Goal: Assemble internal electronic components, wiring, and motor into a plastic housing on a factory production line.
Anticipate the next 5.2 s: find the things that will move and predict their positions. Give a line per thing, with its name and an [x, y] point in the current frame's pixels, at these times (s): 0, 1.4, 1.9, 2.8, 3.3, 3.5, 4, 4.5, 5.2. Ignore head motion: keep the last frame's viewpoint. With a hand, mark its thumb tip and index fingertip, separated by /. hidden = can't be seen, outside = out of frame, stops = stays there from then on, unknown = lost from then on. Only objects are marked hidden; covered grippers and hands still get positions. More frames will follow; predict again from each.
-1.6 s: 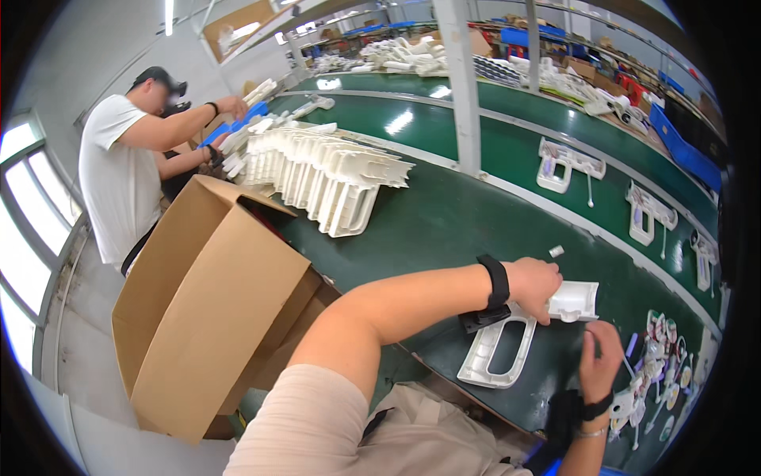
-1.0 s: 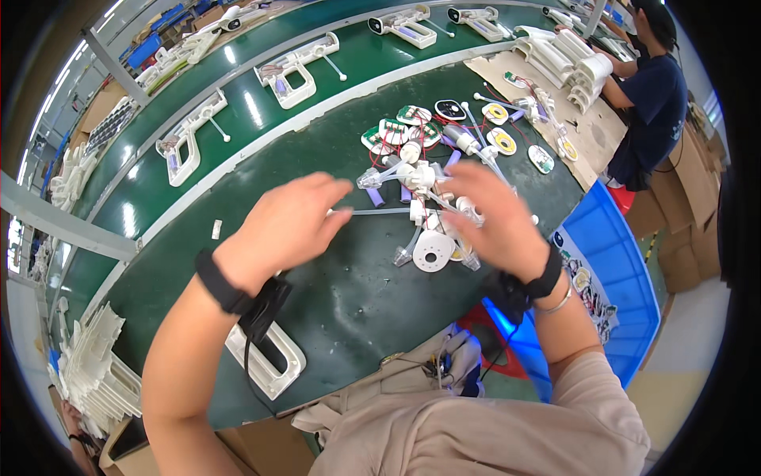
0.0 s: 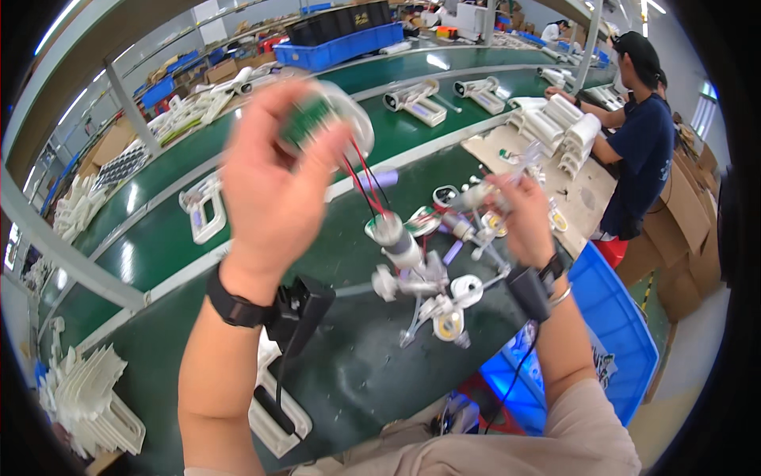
wired motor, battery and circuit board assembly: [398, 244] [265, 459] [250, 361] stops
left hand: [346, 137]/[320, 100] outside/[138, 473] [218, 396]/[204, 387] [219, 383]/[202, 368] [238, 388]/[231, 383] [239, 385]/[234, 380] [245, 393]/[234, 383] [230, 411]/[216, 401] [247, 417]/[236, 405]
right hand: [493, 182]/[486, 183] [309, 341]/[324, 292] [267, 356]/[259, 342] [266, 373]/[265, 352] stops

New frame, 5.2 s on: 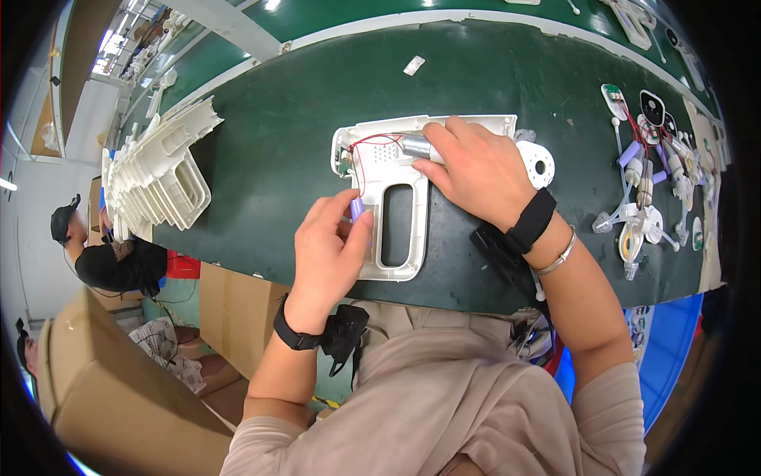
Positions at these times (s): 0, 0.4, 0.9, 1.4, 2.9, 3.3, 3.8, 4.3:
wired motor, battery and circuit board assembly: [417, 146] [410, 157] [385, 163] [384, 167] [495, 165] [482, 160] [383, 135] [490, 155]
left hand: [366, 215]/[358, 194] [367, 218]/[358, 200] [358, 229]/[351, 211] [367, 238]/[363, 218] [503, 132]/[481, 132] [496, 144]/[480, 148] [347, 59]/[368, 60] [492, 157]/[491, 151]
right hand: [423, 165]/[437, 141] [384, 176]/[369, 166] [393, 181]/[399, 181] [388, 185]/[390, 183] [526, 171]/[529, 158] [478, 244]/[470, 219] [530, 161]/[539, 151] [503, 155]/[518, 109]

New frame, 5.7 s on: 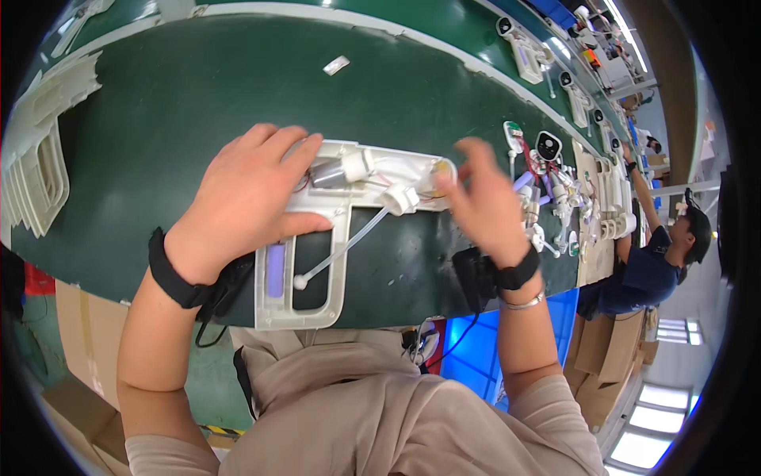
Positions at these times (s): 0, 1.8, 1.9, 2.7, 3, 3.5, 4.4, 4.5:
wired motor, battery and circuit board assembly: [340, 170] [336, 159] [335, 161] [329, 164] [343, 163] [346, 165] [343, 161] [330, 149]
left hand: [307, 223]/[315, 143] [317, 188]/[326, 138] [310, 196]/[318, 151] [293, 197]/[288, 175] [323, 182]/[343, 127] [335, 183]/[345, 137] [336, 181]/[340, 142] [307, 147]/[298, 88]
right hand: [435, 178]/[459, 165] [417, 195]/[413, 161] [368, 178]/[356, 147] [355, 182]/[356, 155] [373, 204]/[366, 193] [370, 200]/[362, 190] [363, 199]/[363, 192] [370, 188]/[369, 181]

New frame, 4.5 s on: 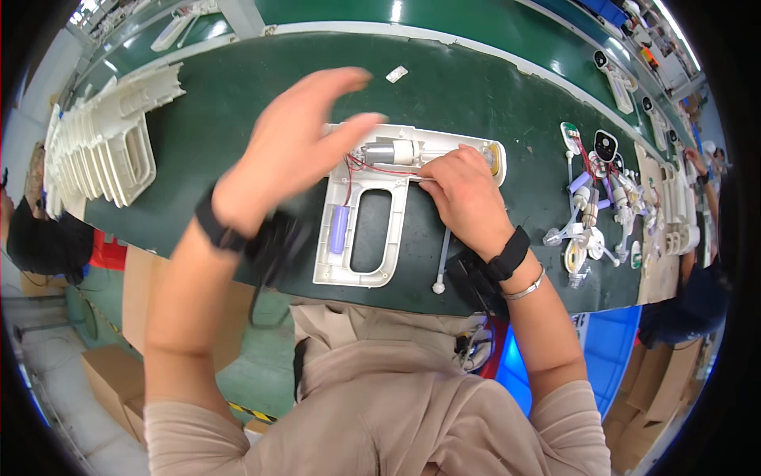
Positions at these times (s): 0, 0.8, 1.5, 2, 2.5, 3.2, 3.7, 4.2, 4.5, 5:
white plastic gun housing half: [380, 184] outside outside stops
wired motor, battery and circuit board assembly: [391, 151] outside outside stops
white plastic gun housing half: hidden hidden [123, 116] [429, 158] [462, 187] stops
wired motor, battery and circuit board assembly: [580, 198] [580, 198] [580, 198] [580, 198] [569, 190] [580, 177] [609, 194] [561, 254] [420, 166] [385, 135]
left hand: [362, 145]/[353, 96] [401, 11]/outside [162, 93]/[158, 73] [394, 153]/[410, 96] [550, 123]/[551, 107] [619, 134]/[635, 116] [613, 77]/[628, 46] [449, 304]/[425, 270] [301, 173]/[277, 114] [306, 152]/[294, 124]
right hand: [424, 185]/[423, 178] [416, 197]/[417, 187] [426, 178]/[429, 171] [484, 247]/[489, 240] [570, 194]/[586, 189] [572, 193]/[583, 177] [598, 195]/[573, 156] [534, 198]/[654, 174] [454, 184]/[434, 133] [388, 150]/[409, 130]

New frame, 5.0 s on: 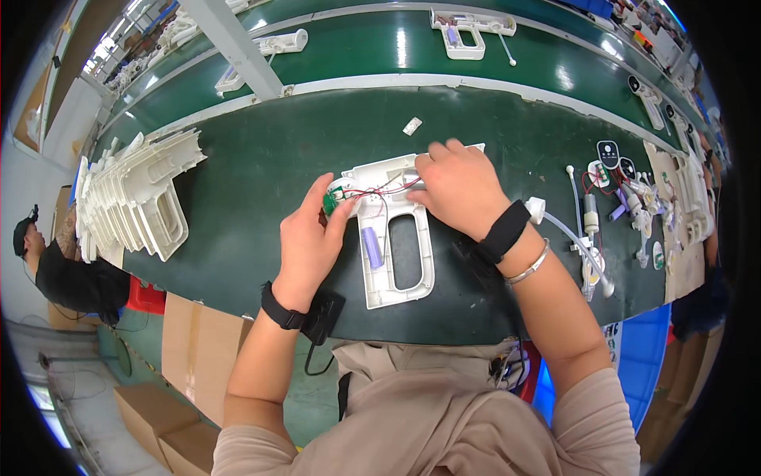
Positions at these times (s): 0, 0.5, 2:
wired motor, battery and circuit board assembly: [413, 182] [402, 192] [428, 183]
left hand: [344, 205]/[330, 180] [337, 202]/[327, 169] [341, 238]/[331, 221]
right hand: [417, 196]/[434, 177] [400, 206]/[419, 190] [368, 221]/[381, 200]

